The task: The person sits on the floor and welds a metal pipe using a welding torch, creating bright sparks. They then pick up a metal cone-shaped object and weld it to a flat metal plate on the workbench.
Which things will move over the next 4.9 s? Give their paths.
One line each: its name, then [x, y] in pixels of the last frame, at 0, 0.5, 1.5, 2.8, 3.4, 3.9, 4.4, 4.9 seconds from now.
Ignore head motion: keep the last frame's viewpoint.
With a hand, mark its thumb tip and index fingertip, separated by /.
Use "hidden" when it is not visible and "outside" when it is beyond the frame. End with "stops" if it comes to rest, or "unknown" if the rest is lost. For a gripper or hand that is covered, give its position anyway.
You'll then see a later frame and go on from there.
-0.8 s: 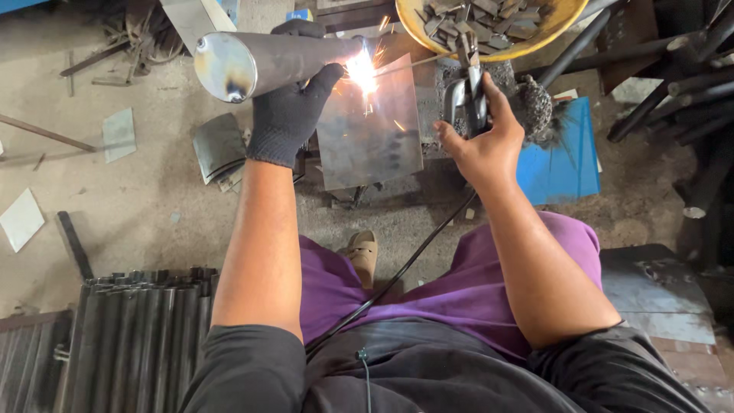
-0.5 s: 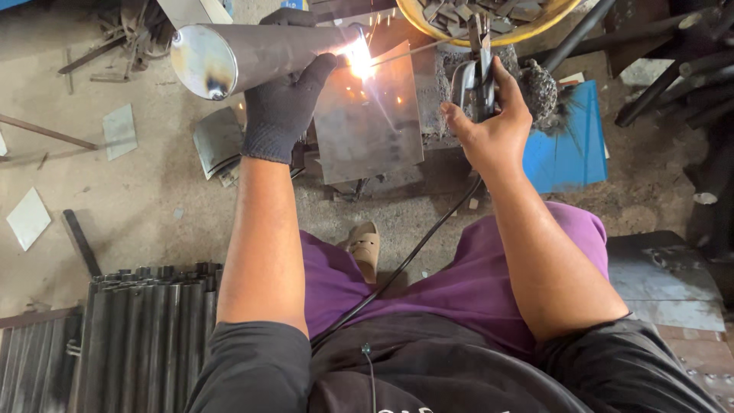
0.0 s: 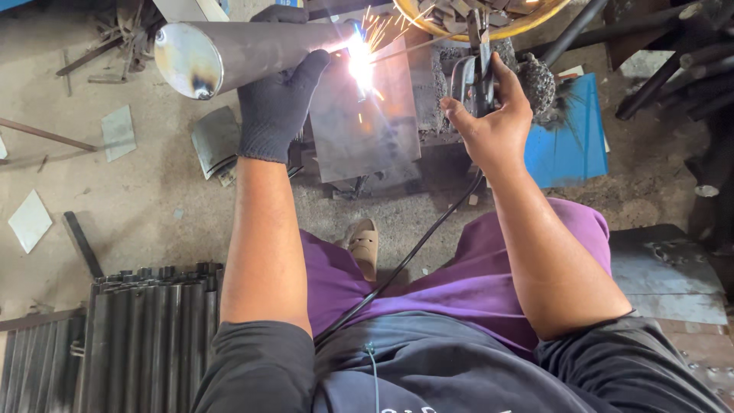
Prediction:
welding electrode holder with rod: [478, 71] [475, 72] [469, 71] [469, 75] stops
left hand: [328, 56]/[304, 27] [325, 57]/[309, 43] [327, 55]/[313, 50] [329, 53]/[313, 45] [330, 54]/[315, 47] [330, 55]/[313, 48] stops
right hand: [446, 103]/[495, 54] [443, 106]/[491, 58] [438, 110]/[486, 57] [438, 112]/[485, 61] [437, 113]/[484, 62] stops

